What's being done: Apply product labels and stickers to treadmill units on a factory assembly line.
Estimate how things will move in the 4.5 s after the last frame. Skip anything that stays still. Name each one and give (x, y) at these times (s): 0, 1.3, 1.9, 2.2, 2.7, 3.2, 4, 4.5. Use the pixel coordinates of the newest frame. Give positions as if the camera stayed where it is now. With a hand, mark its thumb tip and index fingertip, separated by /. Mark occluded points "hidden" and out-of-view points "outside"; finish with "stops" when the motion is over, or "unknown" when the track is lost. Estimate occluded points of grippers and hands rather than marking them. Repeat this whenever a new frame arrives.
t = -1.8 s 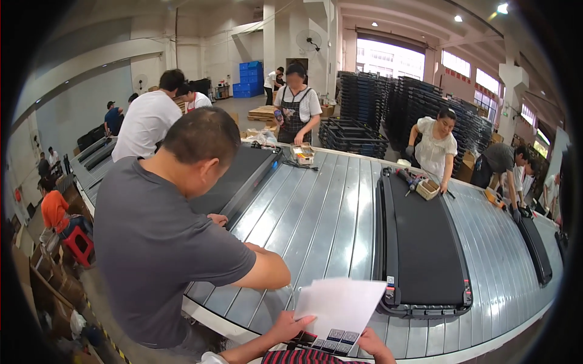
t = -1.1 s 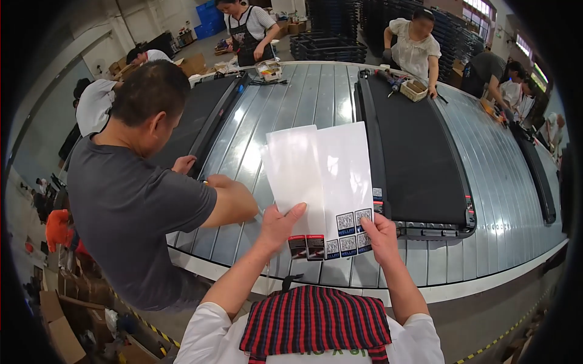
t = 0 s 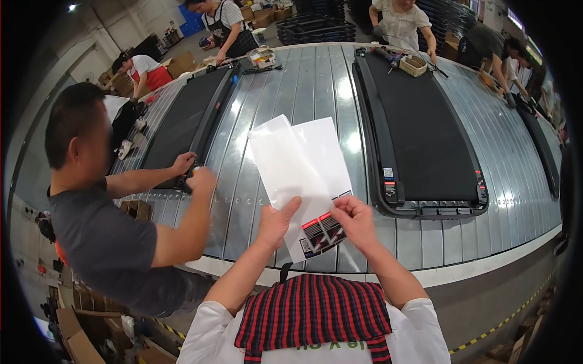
white sticker backing sheets: (302, 182) (268, 174) (268, 170) (245, 172) (244, 174) (240, 174) (241, 211) (187, 221)
red and black warning sticker: (332, 227) (292, 225) (278, 220) (297, 202) (234, 211) hidden hidden (188, 185)
red and black warning sticker: (315, 236) hidden hidden hidden hidden hidden (244, 260) hidden
left hand: (300, 199)/(299, 194) (283, 204)/(287, 208) (270, 204)/(271, 204) (250, 197)/(249, 196) (252, 201)/(252, 200) (245, 208)/(247, 204) (232, 242)/(236, 233) (184, 235)/(189, 230)
right hand: (330, 212)/(330, 208) (293, 222)/(293, 222) (280, 218)/(280, 220) (306, 204)/(305, 207) (250, 215)/(246, 208) (247, 225)/(241, 221) (257, 207)/(264, 187) (189, 222)/(194, 189)

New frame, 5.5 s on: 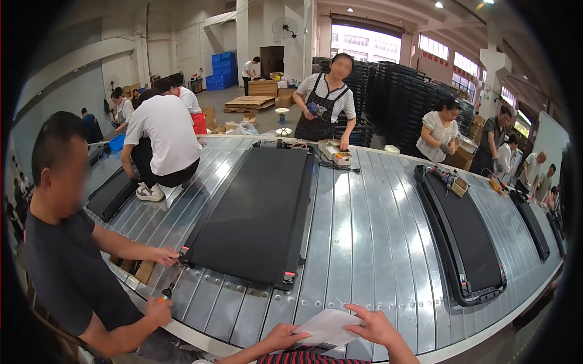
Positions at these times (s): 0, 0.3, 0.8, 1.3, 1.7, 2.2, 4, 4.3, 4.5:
white sticker backing sheets: (326, 329) (322, 330) (316, 336) (308, 345) (308, 341) (304, 344) (267, 338) (259, 337) (256, 335)
red and black warning sticker: (337, 303) (329, 303) (319, 308) (312, 321) hidden hidden (283, 321) (275, 321) (271, 320)
left hand: (309, 335)/(306, 335) (304, 337)/(303, 333) (298, 341)/(297, 336) (285, 339)/(287, 328) unknown
right hand: (347, 328)/(348, 306) (340, 328)/(339, 308) (331, 334)/(329, 313) (326, 345)/(322, 328) (335, 342)/(335, 323) (332, 344)/(333, 325) (293, 344)/(289, 326) (285, 344)/(281, 326) (281, 342)/(277, 325)

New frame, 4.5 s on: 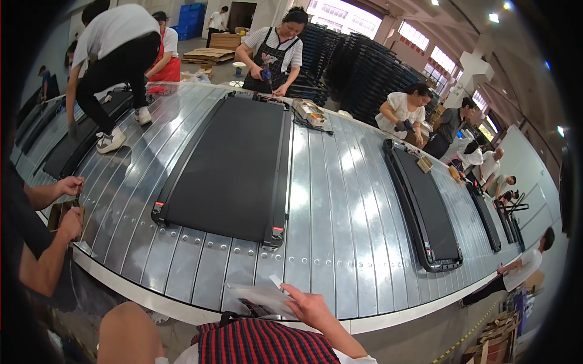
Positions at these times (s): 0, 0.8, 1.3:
right hand: (288, 304)/(284, 286) (286, 304)/(284, 285) (234, 294)/(239, 269)

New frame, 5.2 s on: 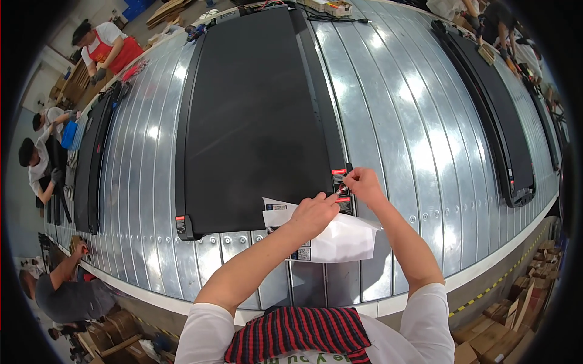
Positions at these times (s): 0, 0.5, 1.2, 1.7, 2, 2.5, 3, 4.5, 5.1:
white sticker backing sheets: (325, 238) (325, 238) (301, 279) (287, 291) (295, 267) (202, 262) (131, 277) (130, 264) (165, 253)
blue and white QR code sticker: hidden hidden hidden hidden hidden (255, 281) (170, 287) (137, 278) (150, 270)
red and black warning sticker: hidden hidden hidden hidden hidden (244, 314) (182, 339) (148, 310) hidden
left hand: (325, 216)/(328, 213) (321, 218)/(325, 215) (288, 270)/(292, 268) (273, 285)/(278, 282) (270, 281)/(267, 276) (191, 281)/(194, 260) (135, 298)/(140, 279) (145, 277)/(147, 269) (155, 256)/(157, 253)
right hand: (344, 180)/(350, 182) (337, 173)/(356, 168) (334, 187)/(344, 182) (341, 191)/(348, 183) (339, 172)/(346, 175) (250, 268)/(249, 263) (145, 291)/(130, 285) (130, 291)/(124, 287) (143, 278)/(139, 276)

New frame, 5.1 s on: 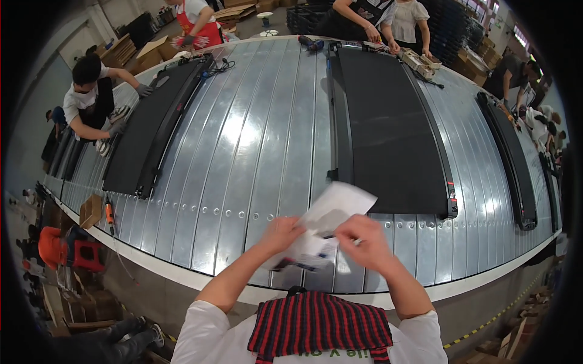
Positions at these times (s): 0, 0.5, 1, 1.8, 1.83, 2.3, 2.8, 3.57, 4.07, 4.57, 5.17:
white sticker backing sheets: (321, 226) (320, 244) (324, 238) (333, 224) (332, 226) (333, 230) (302, 250) (243, 265) (183, 222) (160, 207) (162, 193)
blue and white QR code sticker: (328, 236) (349, 185) (343, 187) (345, 187) (345, 187) (345, 186) (342, 186) (336, 186) stops
red and black warning sticker: hidden hidden hidden hidden hidden hidden hidden hidden (199, 276) (192, 271) (187, 235)
left hand: (303, 229)/(302, 227) (308, 231)/(311, 232) (316, 225)/(318, 225) (328, 212)/(328, 211) (329, 212)/(328, 211) (332, 215)/(331, 214) (286, 248)/(292, 243) (213, 269)/(216, 262) (177, 252)/(180, 243) (156, 227)/(162, 213) (176, 225)/(182, 218)
right hand: (342, 237)/(341, 234) (357, 185)/(357, 187) (350, 188)/(351, 191) (351, 188)/(351, 191) (351, 188)/(351, 191) (351, 193)/(356, 191) (341, 196)/(345, 183) unknown

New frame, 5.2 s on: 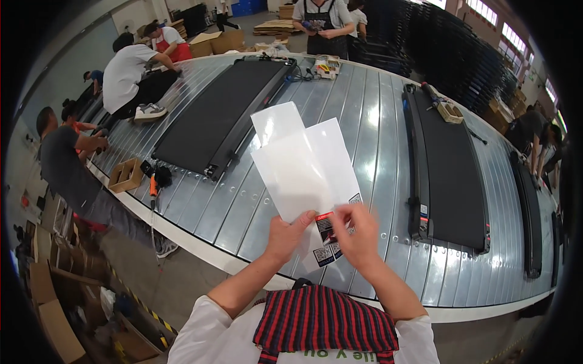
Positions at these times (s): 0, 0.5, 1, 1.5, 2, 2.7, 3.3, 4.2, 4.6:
white sticker backing sheets: (305, 177) (298, 173) (305, 181) (280, 174) (277, 174) (257, 168) (310, 186) (235, 256) (252, 295)
red and black warning sticker: (326, 227) (317, 224) hidden hidden hidden (298, 215) (283, 235) (237, 320) hidden
left hand: (313, 214)/(311, 209) (308, 213)/(310, 214) (304, 216)/(305, 215) (286, 210)/(290, 216) (279, 211)/(285, 217) (256, 192)/(259, 194) (297, 223)/(296, 219) (239, 280)/(243, 272) (232, 324)/(240, 310)
right hand: (333, 216)/(339, 209) (320, 221)/(320, 219) (309, 228)/(312, 222) (298, 221)/(299, 219) (293, 219)/(294, 220) (314, 212)/(311, 214) (287, 255)/(284, 244) (259, 323)/(252, 322) (294, 326)/(309, 286)

